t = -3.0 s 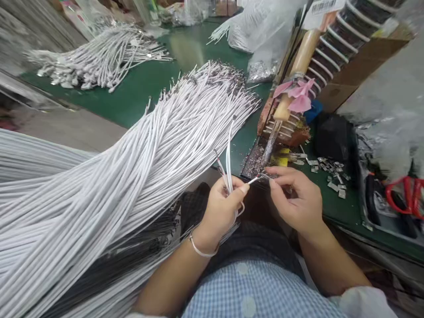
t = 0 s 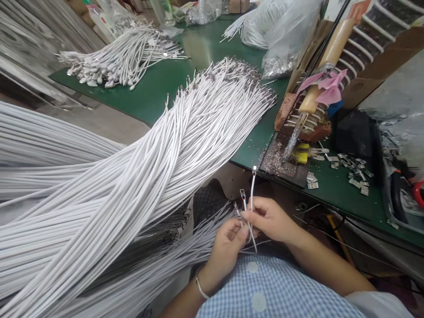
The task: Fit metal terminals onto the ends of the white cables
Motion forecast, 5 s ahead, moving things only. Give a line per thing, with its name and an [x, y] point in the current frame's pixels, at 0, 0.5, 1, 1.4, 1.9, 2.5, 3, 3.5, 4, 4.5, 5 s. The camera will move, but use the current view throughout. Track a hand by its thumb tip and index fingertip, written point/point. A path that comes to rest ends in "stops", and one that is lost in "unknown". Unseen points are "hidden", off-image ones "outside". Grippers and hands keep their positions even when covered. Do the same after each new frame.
thick bundle of white cables with metal terminals: [166, 146] [166, 146] [166, 146] [166, 146] [166, 146] [166, 146] [166, 146] [192, 172] [228, 163] [223, 197] [221, 200]
left hand: [247, 227]/[251, 230] [244, 225]/[246, 227] [243, 226]/[251, 229] [251, 230]/[256, 241] [252, 230]/[261, 237] [233, 254]/[236, 230] outside [165, 249]/[165, 253] [221, 215]/[223, 207] [236, 228]/[238, 234] [233, 231]/[237, 243]
right hand: [241, 213]/[250, 220] [242, 217]/[250, 225] [246, 215]/[259, 220] [253, 202]/[251, 212] [245, 214]/[248, 220] [258, 208]/[256, 201] [231, 236]/[224, 225] [231, 240]/[228, 238] [222, 198]/[221, 185] [225, 219]/[230, 230] [237, 214]/[242, 219]

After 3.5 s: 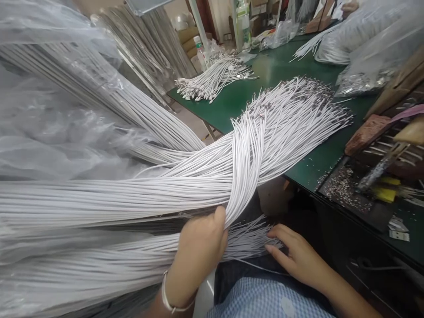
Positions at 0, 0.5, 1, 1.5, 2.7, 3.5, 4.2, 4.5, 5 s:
thick bundle of white cables with metal terminals: [245, 172] [279, 173] [270, 202] [269, 203] [269, 204] [271, 209] [272, 207] [271, 206] [269, 204]
left hand: [221, 224]/[220, 228] [266, 218]/[268, 211] [280, 236]/[279, 243] [276, 238]/[278, 251] [278, 238]/[277, 239] [279, 241]/[276, 235] [278, 237]/[277, 226] [275, 235]/[273, 228] [274, 233]/[273, 224]
right hand: [271, 245]/[267, 242] [274, 202]/[272, 190] [273, 223]/[274, 235] [287, 223]/[289, 230] [285, 234]/[283, 233] [286, 215]/[288, 218] [288, 218]/[293, 230] [285, 221]/[290, 232] [283, 226]/[294, 237]

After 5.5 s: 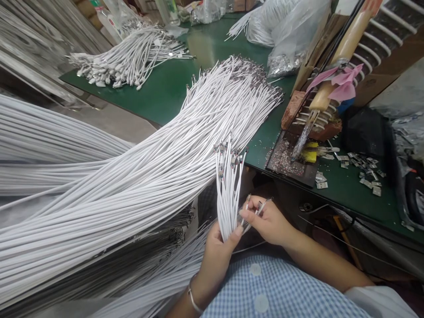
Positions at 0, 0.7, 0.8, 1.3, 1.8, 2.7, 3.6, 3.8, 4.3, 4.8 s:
thick bundle of white cables with metal terminals: [229, 196] [225, 195] [224, 195] [224, 197] [227, 198] [223, 193] [224, 191] [228, 190] [240, 174] [261, 154]
thin solder wire: hidden hidden hidden hidden hidden hidden hidden hidden [303, 210] [299, 180]
left hand: [240, 227]/[238, 216] [231, 220]/[231, 224] [230, 220]/[229, 229] [232, 226]/[230, 230] [237, 225]/[235, 218] [226, 214]/[228, 214] [242, 218]/[240, 212] [249, 216]/[244, 211] [260, 198]/[254, 195] [282, 179]/[274, 178]
right hand: [241, 211]/[247, 219] [249, 214]/[247, 228] [252, 212]/[245, 228] [252, 212]/[245, 227] [239, 215]/[246, 218] [244, 220]/[247, 228] [250, 231]/[245, 240] [246, 231]/[245, 240] [321, 209]/[308, 214] [313, 181]/[304, 186]

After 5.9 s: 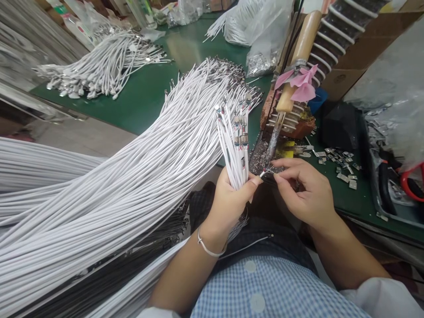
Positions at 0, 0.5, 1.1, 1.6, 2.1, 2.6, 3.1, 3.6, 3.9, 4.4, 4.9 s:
thick bundle of white cables with metal terminals: [236, 155] [233, 177] [226, 203] [222, 208] stops
thin solder wire: [272, 172] [270, 193] hidden hidden hidden hidden hidden hidden hidden hidden hidden
left hand: [259, 179]/[251, 177] [256, 200]/[247, 197] [236, 222]/[234, 216] [234, 227]/[231, 214] [233, 230]/[233, 221] [230, 230]/[230, 220] [231, 233]/[231, 225] [231, 232]/[230, 229] [231, 231]/[230, 229] [235, 233]/[233, 227] [234, 233]/[234, 223]
right hand: [279, 179]/[279, 184] [277, 199]/[275, 203] [241, 214]/[245, 216] [235, 215]/[238, 225] [232, 210]/[242, 216] [237, 213]/[238, 226] [229, 218]/[239, 221] [233, 216]/[238, 226] [235, 217]/[238, 228] [230, 220]/[237, 225] [229, 226]/[232, 228]

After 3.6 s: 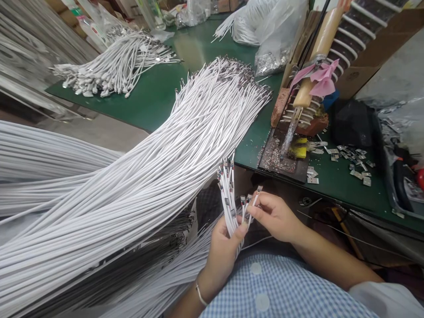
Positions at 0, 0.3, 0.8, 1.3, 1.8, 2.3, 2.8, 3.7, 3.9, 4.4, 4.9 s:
right hand: [248, 208]/[252, 218] [250, 209]/[253, 220] [244, 213]/[251, 217] [243, 218]/[246, 220] [248, 206]/[245, 211] [243, 209]/[246, 208] [246, 205]/[250, 211] [243, 206]/[252, 214] [245, 206]/[253, 213] [243, 207]/[249, 213] [241, 214]/[244, 217]

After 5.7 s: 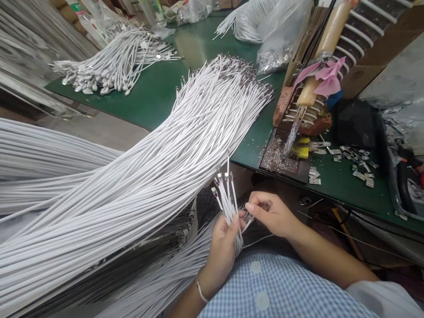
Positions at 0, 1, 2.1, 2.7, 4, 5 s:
thick bundle of white cables with metal terminals: [229, 205] [233, 209] [235, 209] [231, 205] [240, 179] [242, 170]
left hand: [236, 217]/[241, 215] [244, 223]/[246, 217] [244, 223]/[248, 221] [239, 217]/[242, 215] [255, 191]/[252, 193] [259, 180]/[256, 183]
right hand: [245, 206]/[254, 217] [244, 209]/[251, 216] [247, 206]/[256, 214] [246, 210]/[257, 214] [300, 174]/[294, 173] [294, 169]/[292, 174]

